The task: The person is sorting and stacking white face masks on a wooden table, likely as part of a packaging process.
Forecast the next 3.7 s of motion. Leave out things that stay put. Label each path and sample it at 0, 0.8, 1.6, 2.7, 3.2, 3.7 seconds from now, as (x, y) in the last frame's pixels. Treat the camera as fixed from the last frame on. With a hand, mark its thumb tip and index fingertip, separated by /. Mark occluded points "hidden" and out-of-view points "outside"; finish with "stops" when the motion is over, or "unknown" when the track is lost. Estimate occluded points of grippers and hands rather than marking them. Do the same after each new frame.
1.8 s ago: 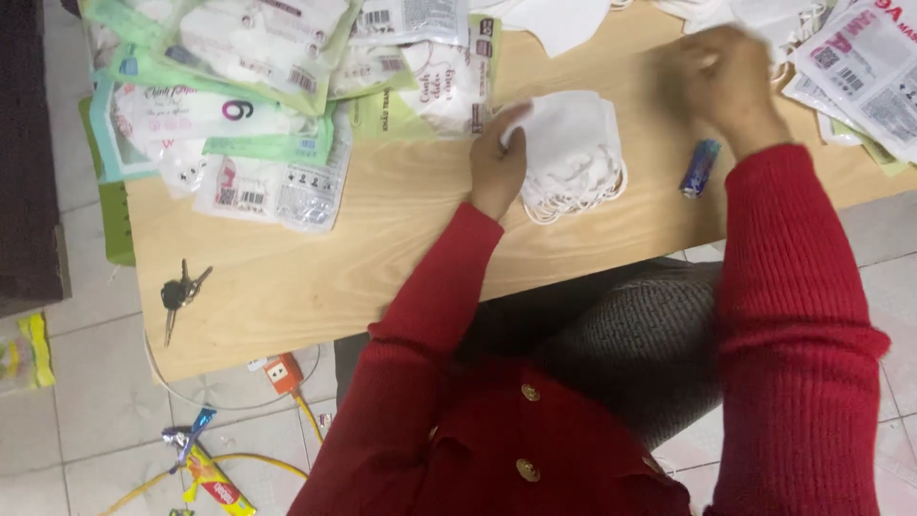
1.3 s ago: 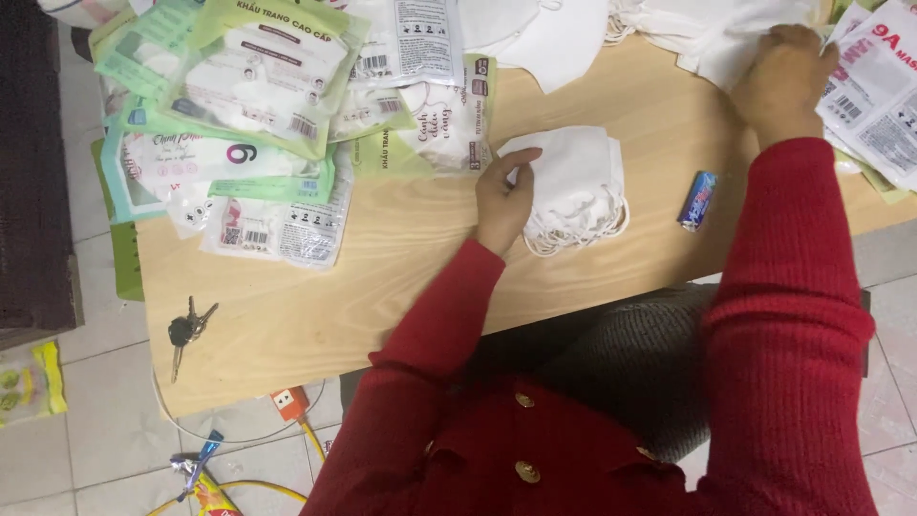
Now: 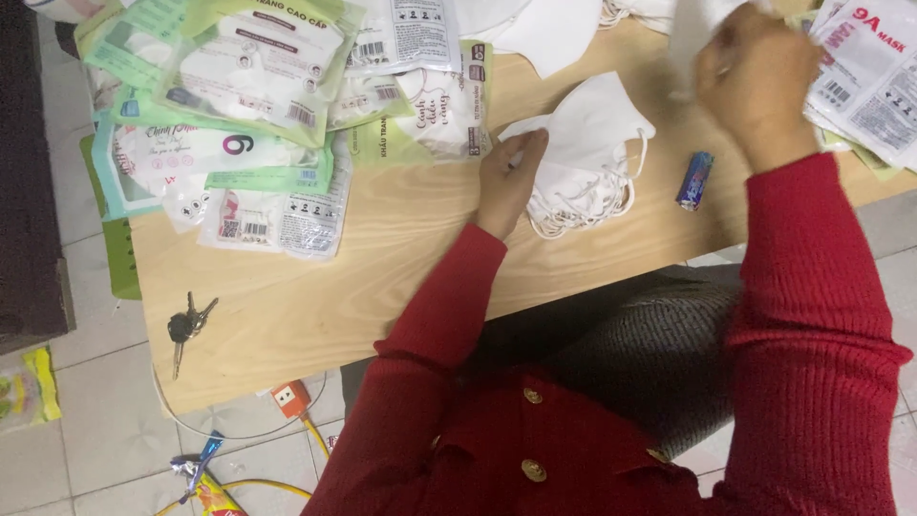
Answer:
stack of white face masks: (577, 175) (577, 175) (577, 175) (577, 175) (577, 175) (447, 45)
white face mask: (695, 36) (586, 131) hidden hidden hidden hidden
white face mask: hidden (719, 34) (586, 129) hidden hidden hidden
white face mask: hidden hidden (714, 28) (598, 107) (598, 107) hidden
white face mask: hidden hidden hidden (716, 24) (680, 28) hidden
left hand: (542, 137)/(539, 138) (532, 155)/(531, 132) (535, 148)/(532, 141) (537, 142)/(539, 144) (541, 132)/(545, 145) (375, 82)/(367, 86)
right hand: (730, 44)/(727, 36) (745, 55)/(744, 50) (717, 75)/(726, 53) (706, 61)/(718, 46) (715, 60)/(710, 54) (403, 129)/(388, 98)

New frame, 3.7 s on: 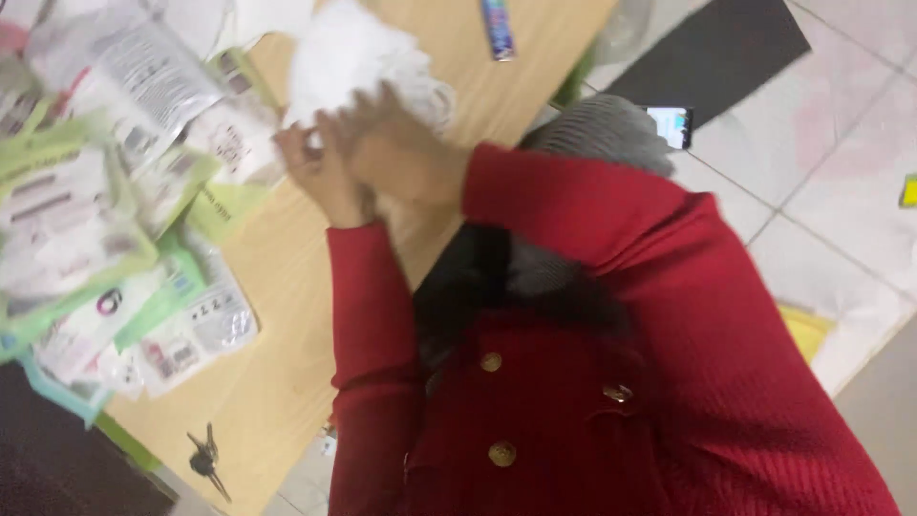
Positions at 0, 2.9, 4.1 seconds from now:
stack of white face masks: (365, 79) (595, 75) (595, 75)
left hand: (324, 118)/(319, 123) (455, 130)/(468, 124) (459, 124)/(468, 127)

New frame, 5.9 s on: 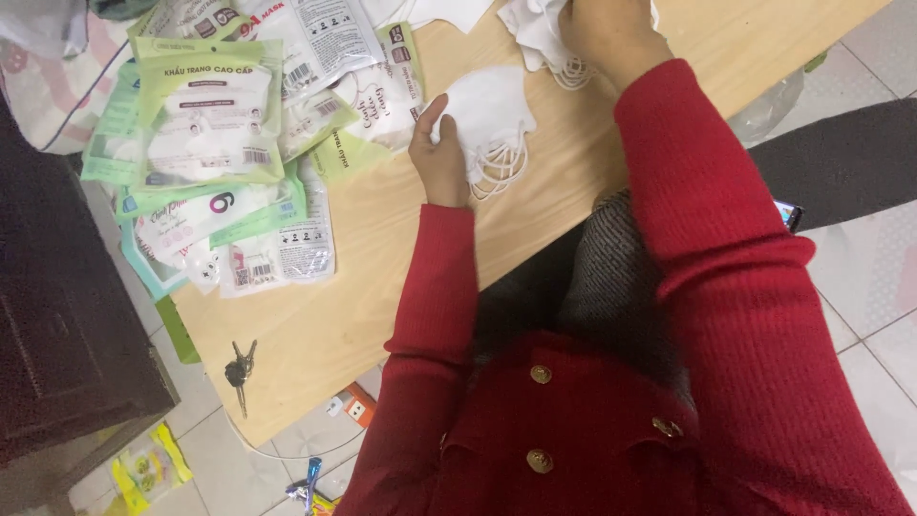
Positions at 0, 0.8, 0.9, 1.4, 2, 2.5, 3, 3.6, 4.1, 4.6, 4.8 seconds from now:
white face mask: hidden (554, 27) (556, 30) (510, 38) (490, 97) hidden hidden hidden hidden hidden hidden
white face mask: hidden hidden hidden hidden hidden hidden hidden (549, 10) (492, 73) (503, 92) (503, 92)
left hand: (448, 122)/(446, 101) (460, 120)/(435, 84) (466, 119)/(464, 100) (440, 99)/(468, 103) (459, 131)/(432, 79) (461, 110)/(456, 96) (452, 107)/(457, 100) (468, 116)/(458, 101) (445, 97)/(461, 91) (464, 119)/(448, 89) (466, 119)/(471, 105)
right hand: (571, 6)/(566, 7) (582, 36)/(573, 25) (587, 29)/(579, 15) (519, 57)/(521, 56) (577, 43)/(581, 35) (489, 108)/(493, 83) (574, 13)/(579, 19) (552, 57)/(573, 29) (527, 82)/(525, 84) (597, 35)/(599, 29) outside/(609, 14)

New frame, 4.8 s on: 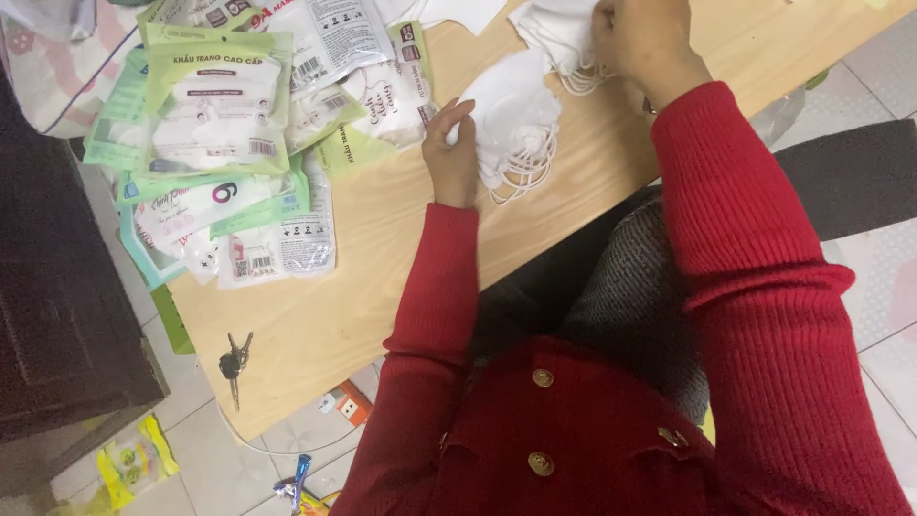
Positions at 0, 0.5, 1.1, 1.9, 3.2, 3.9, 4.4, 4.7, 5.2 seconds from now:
white face mask: hidden hidden hidden hidden hidden (535, 21) (513, 94) (513, 94) hidden
left hand: (470, 123)/(475, 109) (468, 118)/(468, 115) (461, 105)/(469, 99) (475, 116)/(466, 100) (471, 117)/(457, 94) (468, 107)/(476, 99) (474, 119)/(468, 104) (472, 116)/(477, 113) (473, 117)/(464, 98)
right hand: (606, 14)/(614, 28) (558, 63)/(560, 51) (544, 76)/(541, 66) (576, 19)/(573, 25) (508, 103)/(527, 122) (568, 41)/(564, 30) (589, 56)/(594, 34) (590, 24)/(592, 24) (565, 60)/(567, 33)

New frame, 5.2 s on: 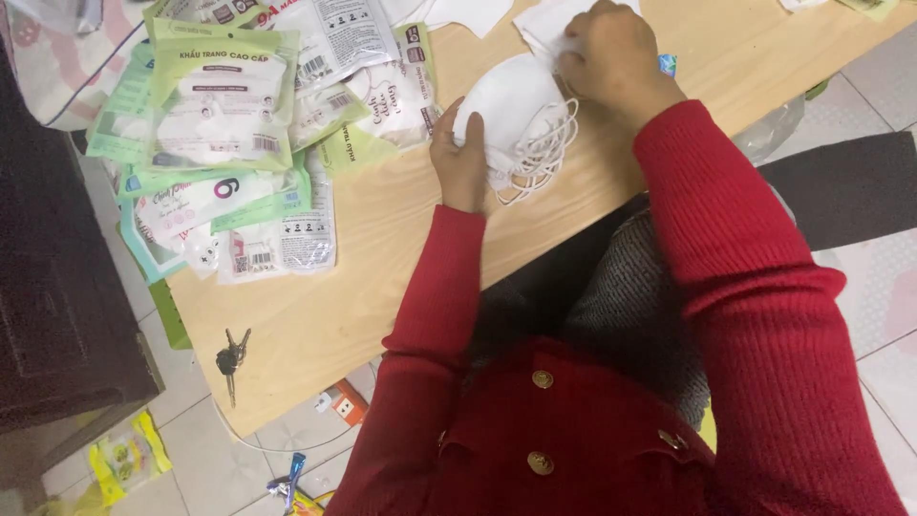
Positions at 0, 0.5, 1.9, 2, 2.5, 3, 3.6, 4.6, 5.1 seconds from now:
white face mask: hidden hidden hidden hidden (568, 21) (523, 81) (526, 88) hidden hidden
left hand: (475, 119)/(465, 100) (480, 124)/(482, 112) (483, 117)/(481, 103) (475, 107)/(484, 104) (482, 116)/(486, 110) (477, 107)/(481, 100) (479, 122)/(478, 117) (482, 122)/(484, 123) (480, 115)/(475, 115)
right hand: (567, 64)/(569, 38) (590, 22)/(590, 25) (590, 16)/(586, 12) (560, 62)/(554, 50) (589, 60)/(589, 40) (554, 71)/(548, 67) (596, 41)/(594, 36) outside (581, 38)/(573, 32)

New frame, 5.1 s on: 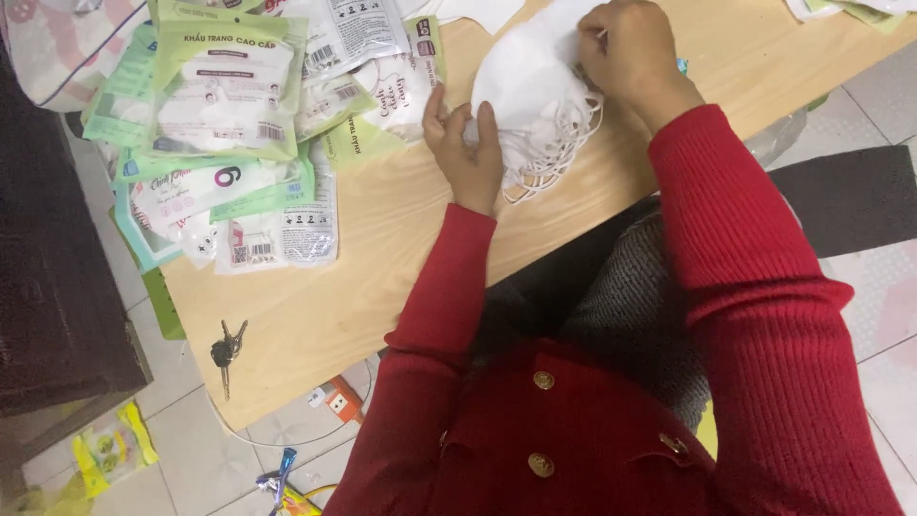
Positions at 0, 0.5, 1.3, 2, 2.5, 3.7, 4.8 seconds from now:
stack of white face masks: (537, 118) (537, 118) (537, 118) (537, 118) (510, 127) (606, 21) (606, 21)
white face mask: hidden (568, 25) (542, 45) (509, 72) (441, 92) (521, 123) (521, 123)
left hand: (489, 111)/(483, 110) (475, 122)/(436, 73) (441, 100)/(485, 97) (424, 99)/(495, 95) (409, 107)/(421, 88) (498, 114)/(503, 98) (498, 100)/(508, 104)
right hand: (594, 37)/(587, 31) (609, 14)/(612, 16) unknown

